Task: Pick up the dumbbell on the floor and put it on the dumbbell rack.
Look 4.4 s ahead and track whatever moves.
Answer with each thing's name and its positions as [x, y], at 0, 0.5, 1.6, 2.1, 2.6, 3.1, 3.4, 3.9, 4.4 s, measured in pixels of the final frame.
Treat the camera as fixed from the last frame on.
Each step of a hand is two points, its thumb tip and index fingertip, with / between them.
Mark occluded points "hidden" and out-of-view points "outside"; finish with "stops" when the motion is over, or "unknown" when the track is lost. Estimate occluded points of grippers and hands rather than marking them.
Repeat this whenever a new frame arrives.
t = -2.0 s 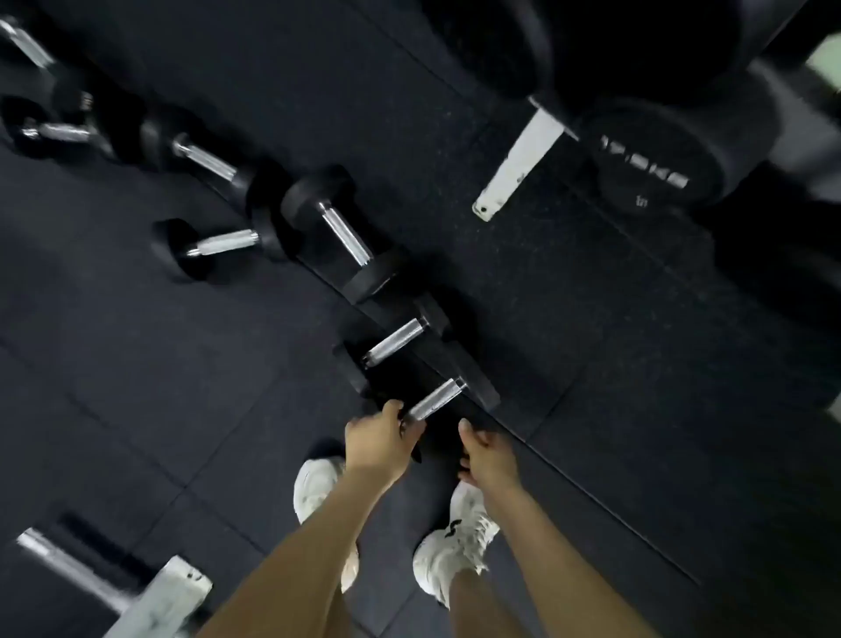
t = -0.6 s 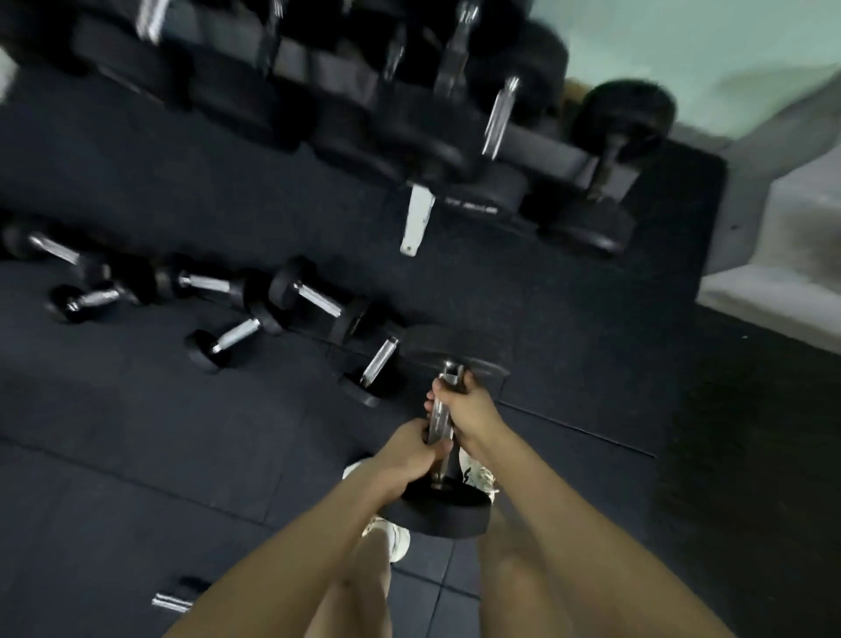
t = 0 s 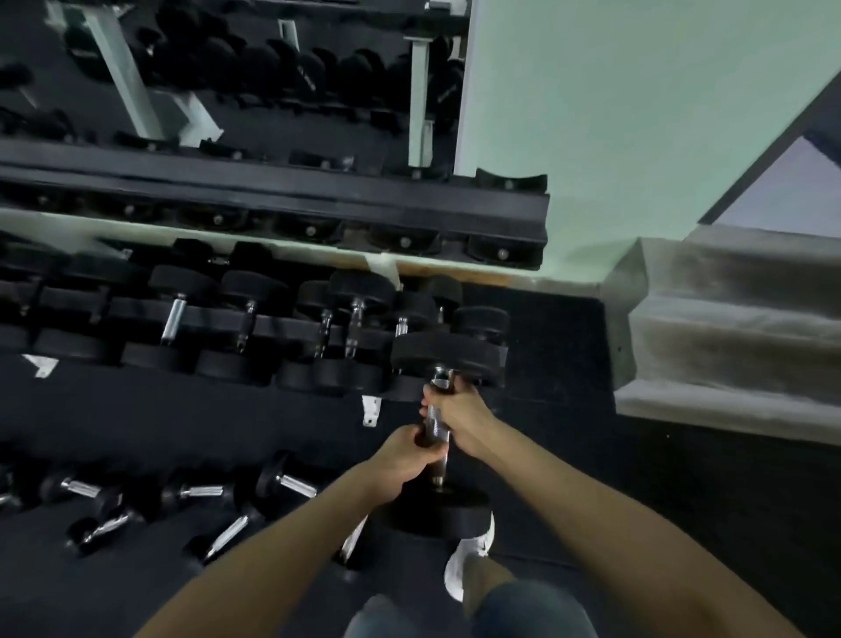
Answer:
large black dumbbell: [439, 431] [464, 271] [508, 218] [508, 222] [513, 221] [520, 218] stops
left hand: [447, 441]/[444, 442] [472, 272]/[471, 277] [518, 210]/[515, 216] [518, 214]/[513, 221] [510, 204]/[502, 213] [360, 300]/[356, 303] [280, 482]/[281, 482] [298, 546]/[299, 554] [336, 538]/[325, 539]
right hand: [423, 386]/[429, 383] [452, 232]/[456, 226] [503, 181]/[507, 179] [506, 185]/[510, 180] [508, 193]/[515, 195] [424, 264]/[437, 241] [359, 433]/[365, 410] [335, 507]/[346, 506] [351, 523]/[367, 526]

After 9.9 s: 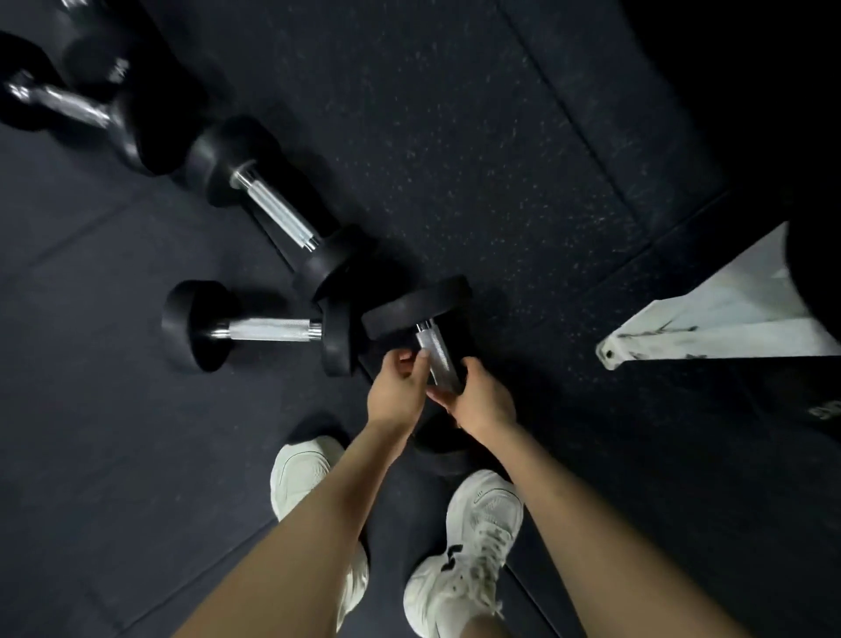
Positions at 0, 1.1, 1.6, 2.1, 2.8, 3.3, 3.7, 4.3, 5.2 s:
left hand: [425, 346]/[415, 352] [711, 582]/outside unknown
right hand: [422, 385]/[460, 365] outside/[592, 561] unknown

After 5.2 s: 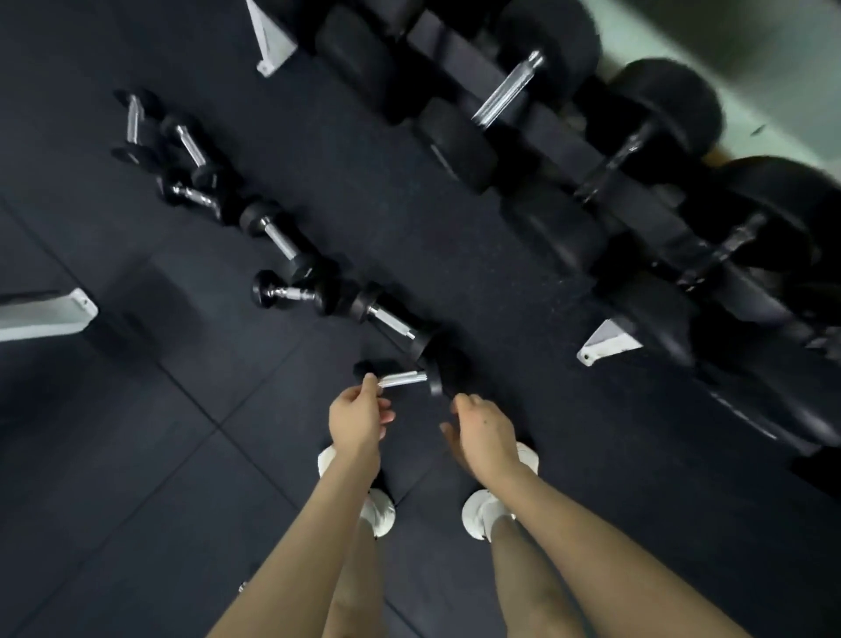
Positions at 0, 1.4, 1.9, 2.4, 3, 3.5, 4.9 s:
black dumbbell with chrome handle: [401, 379] [399, 399] [400, 426] [442, 402] outside outside outside
left hand: [370, 376]/[382, 393] [388, 387]/[392, 390] [395, 394]/[390, 404] [474, 289]/[425, 292] outside outside outside
right hand: [442, 434]/[454, 408] [415, 401]/[415, 392] [408, 448]/[418, 438] [425, 442]/[443, 429] outside outside outside

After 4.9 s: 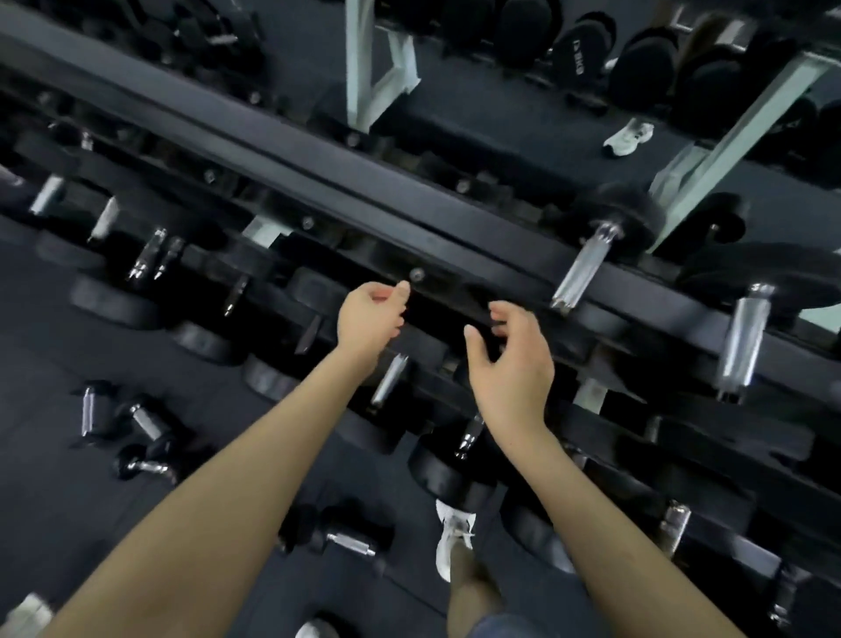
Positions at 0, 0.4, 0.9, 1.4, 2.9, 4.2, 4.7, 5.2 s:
black dumbbell with chrome handle: [351, 543] [351, 543] [351, 543] [350, 538] [280, 522] [440, 210] [438, 208] [429, 199]
left hand: [405, 281]/[404, 298] [207, 519]/[216, 532] [280, 560]/[289, 570] [341, 528]/[345, 533] [284, 478]/[288, 460] [450, 196]/[457, 191] [446, 191]/[444, 183] [310, 245]/[309, 246]
right hand: [468, 328]/[489, 306] [290, 554]/[302, 533] [328, 571]/[340, 549] [354, 557]/[366, 537] [259, 548]/[297, 565] [420, 218]/[428, 238] [417, 215]/[435, 229] [357, 262]/[395, 244]

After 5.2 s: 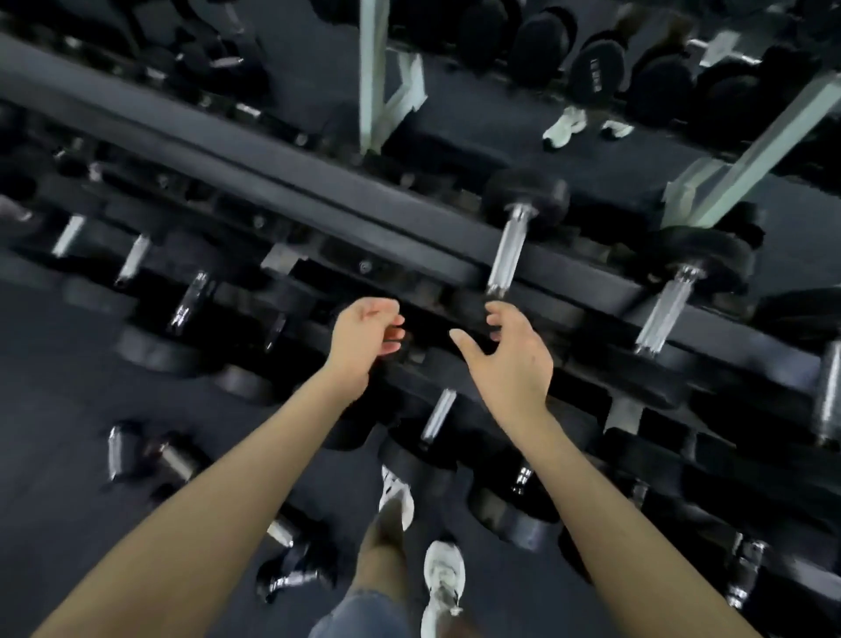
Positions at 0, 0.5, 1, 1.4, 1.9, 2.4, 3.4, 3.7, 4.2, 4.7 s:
black dumbbell with chrome handle: [279, 529] [279, 529] [279, 529] [279, 529] [273, 527] [218, 572] [271, 430] [380, 310] [377, 218] [381, 202]
left hand: [395, 306]/[397, 308] [182, 540]/[193, 545] [170, 575]/[174, 581] [239, 526]/[244, 532] [262, 509]/[268, 513] [205, 543]/[213, 547] [300, 345]/[301, 349] [403, 245]/[395, 260] [408, 183]/[398, 195] [411, 174]/[404, 185]
right hand: [454, 327]/[486, 303] [263, 605]/[283, 572] [249, 587]/[265, 568] [268, 538]/[283, 519] [275, 538]/[287, 533] [216, 590]/[240, 582] [247, 428]/[263, 458] [358, 313]/[373, 339] [361, 221]/[362, 238] [371, 208]/[368, 215]

